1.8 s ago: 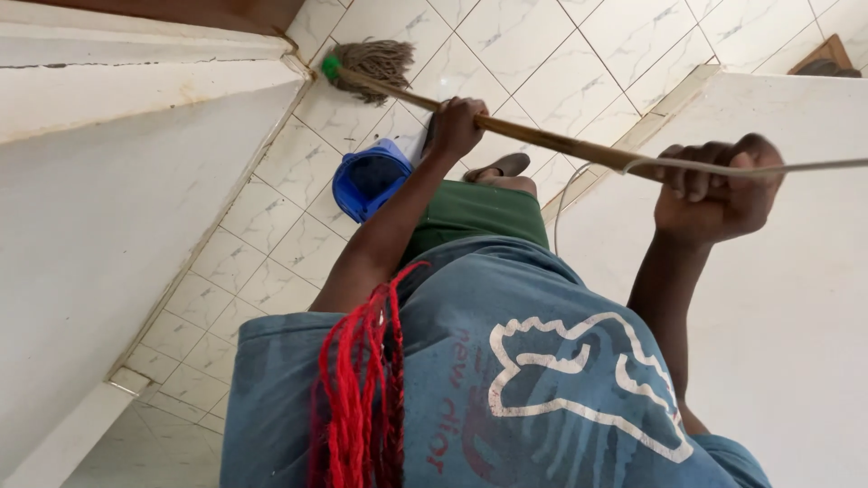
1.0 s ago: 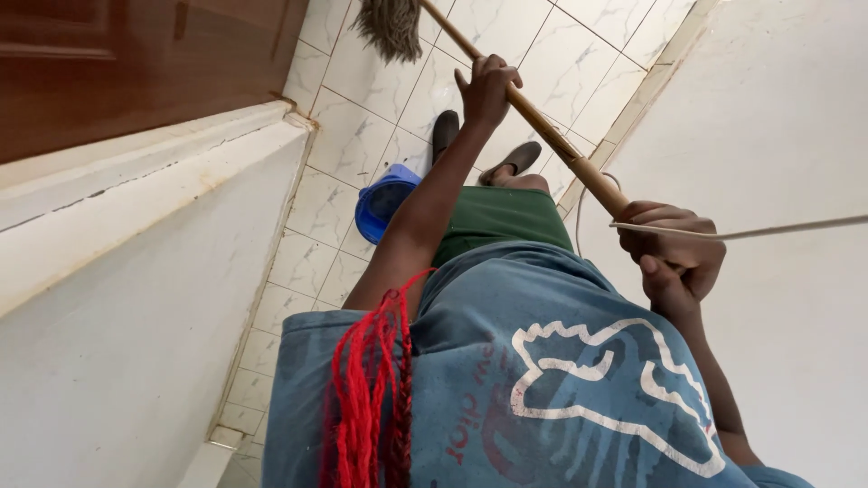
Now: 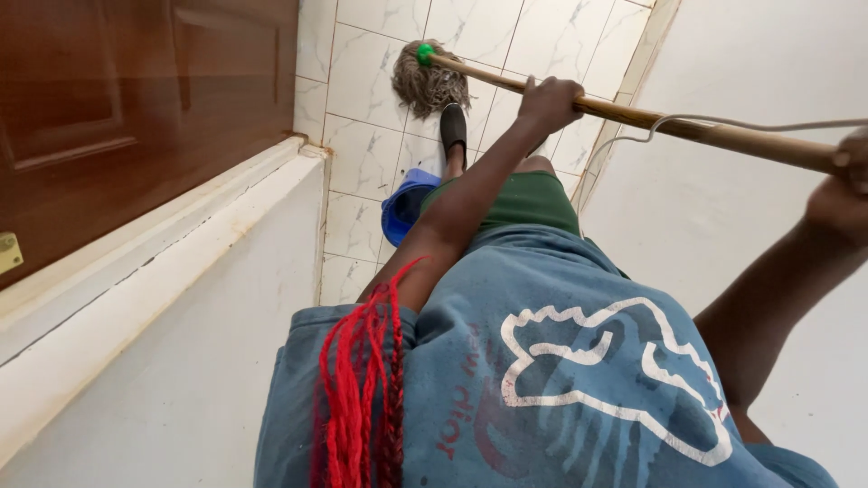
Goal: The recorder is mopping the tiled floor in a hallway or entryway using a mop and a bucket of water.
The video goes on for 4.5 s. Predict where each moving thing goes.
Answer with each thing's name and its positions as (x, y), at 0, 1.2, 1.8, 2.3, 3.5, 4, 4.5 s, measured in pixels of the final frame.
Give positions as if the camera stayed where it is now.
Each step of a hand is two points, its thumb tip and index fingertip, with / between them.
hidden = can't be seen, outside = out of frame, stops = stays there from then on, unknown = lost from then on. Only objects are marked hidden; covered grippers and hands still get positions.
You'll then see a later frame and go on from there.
wooden-handled string mop: (590, 106) (676, 215) (712, 256) (630, 247) (636, 286) (586, 255) (571, 279)
left hand: (579, 114)/(577, 106) (638, 186)/(636, 178) (684, 233)/(679, 229) (622, 241)/(618, 237) (626, 283)/(628, 276) (573, 241)/(570, 234) (553, 257)/(552, 248)

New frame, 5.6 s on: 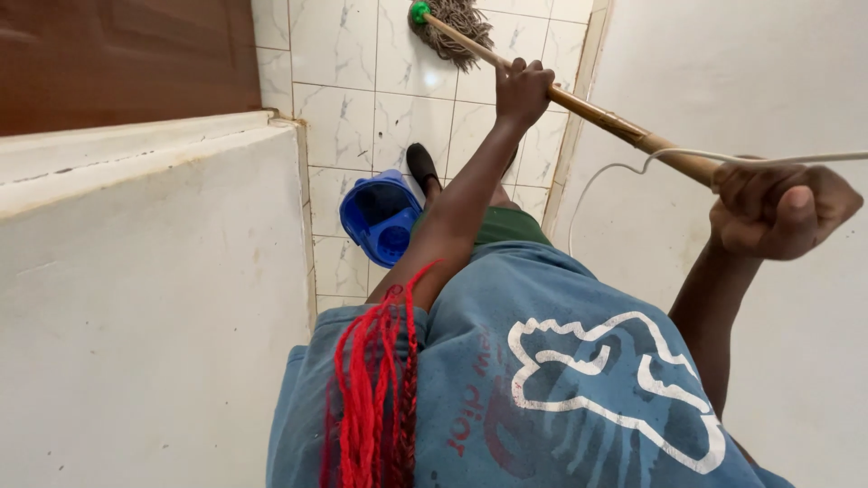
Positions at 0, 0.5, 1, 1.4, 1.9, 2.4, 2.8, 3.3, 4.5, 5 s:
wooden-handled string mop: (560, 98) (459, 97) (561, 117) (476, 65) (496, 120) (554, 115) (583, 142) (569, 142) (727, 125) (696, 209)
left hand: (554, 83)/(547, 89) (453, 89)/(450, 93) (549, 102)/(537, 105) (469, 38)/(459, 42) (493, 98)/(482, 107) (551, 96)/(538, 95) (562, 141)/(571, 136) (538, 134)/(538, 131) (671, 105)/(671, 107) (651, 201)/(656, 200)
right hand: (798, 191)/(785, 217) (712, 10)/(708, 57) unknown

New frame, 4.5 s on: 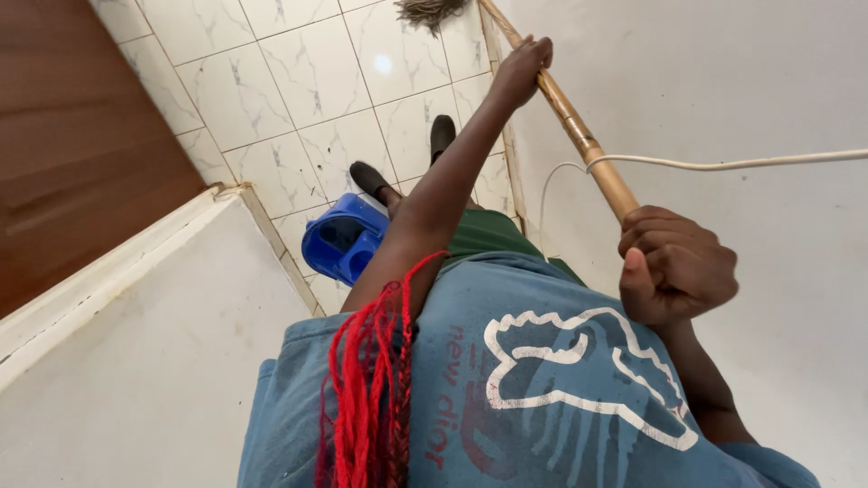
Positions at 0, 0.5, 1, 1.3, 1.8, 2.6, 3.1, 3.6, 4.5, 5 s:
wooden-handled string mop: (553, 92) (571, 177) (564, 149) (539, 144) (452, 140) (236, 107) (259, 141) (329, 181) (361, 188) (416, 185)
left hand: (540, 58)/(538, 61) (553, 165)/(557, 163) (551, 130)/(561, 126) (526, 126)/(533, 125) (450, 122)/(459, 118) (250, 77)/(249, 75) (268, 138)/(273, 134) (343, 176)/(347, 170) (402, 129)/(402, 125) (427, 172)/(426, 167)
right hand: (635, 237)/(653, 284) (790, 284)/(749, 312) (768, 316)/(735, 320) (785, 297)/(733, 294) (721, 228)/(690, 251) (271, 137)/(313, 157) outside outside/(484, 37) (327, 442)/(414, 406) (656, 227)/(631, 229)

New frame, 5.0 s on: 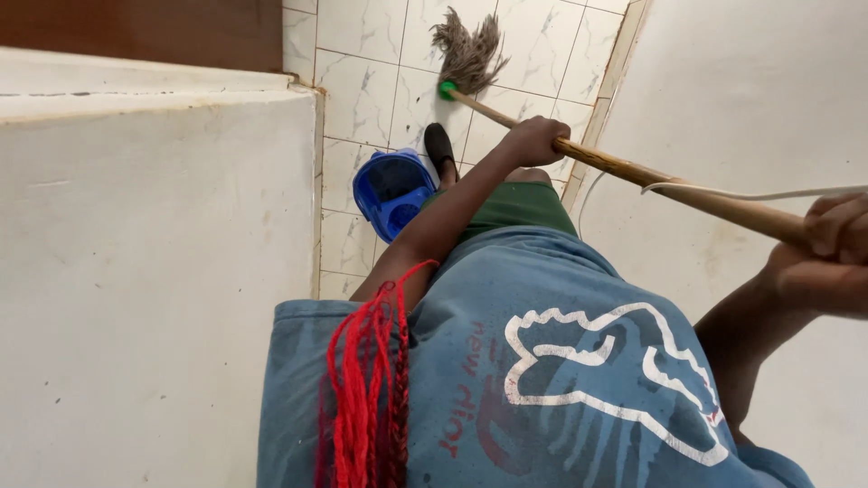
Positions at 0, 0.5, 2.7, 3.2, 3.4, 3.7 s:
wooden-handled string mop: (576, 152) (554, 132) (645, 110) (567, 74) (522, 69) (473, 84)
left hand: (559, 153)/(560, 149) (515, 129)/(525, 121) (622, 96)/(631, 97) (535, 51)/(541, 55) (494, 50)/(498, 54) (453, 73)/(455, 73)
right hand: outside/(835, 256) (847, 173)/(818, 209) unknown

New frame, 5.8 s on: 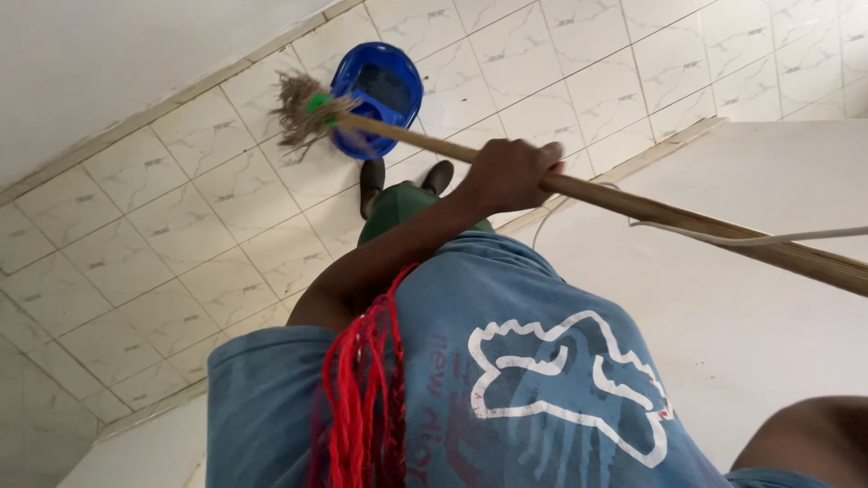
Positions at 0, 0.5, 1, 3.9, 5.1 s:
wooden-handled string mop: (570, 187) (528, 157) (501, 141) (470, 172) (485, 167)
left hand: (558, 171)/(546, 168) (574, 174)/(555, 170) (501, 132)/(490, 133) (491, 179)/(470, 177) (487, 175)/(476, 166)

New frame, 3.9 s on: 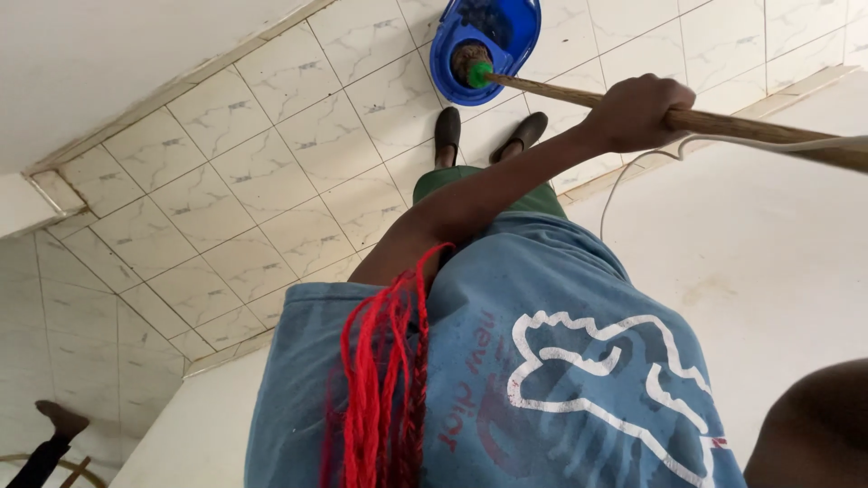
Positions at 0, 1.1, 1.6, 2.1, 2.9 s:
wooden-handled string mop: (665, 117) (675, 112) (636, 98) (640, 149) (617, 192)
left hand: (692, 125)/(664, 123) (673, 121)/(668, 110) (627, 88)/(617, 83) (616, 133)/(607, 129) (586, 175)/(583, 172)

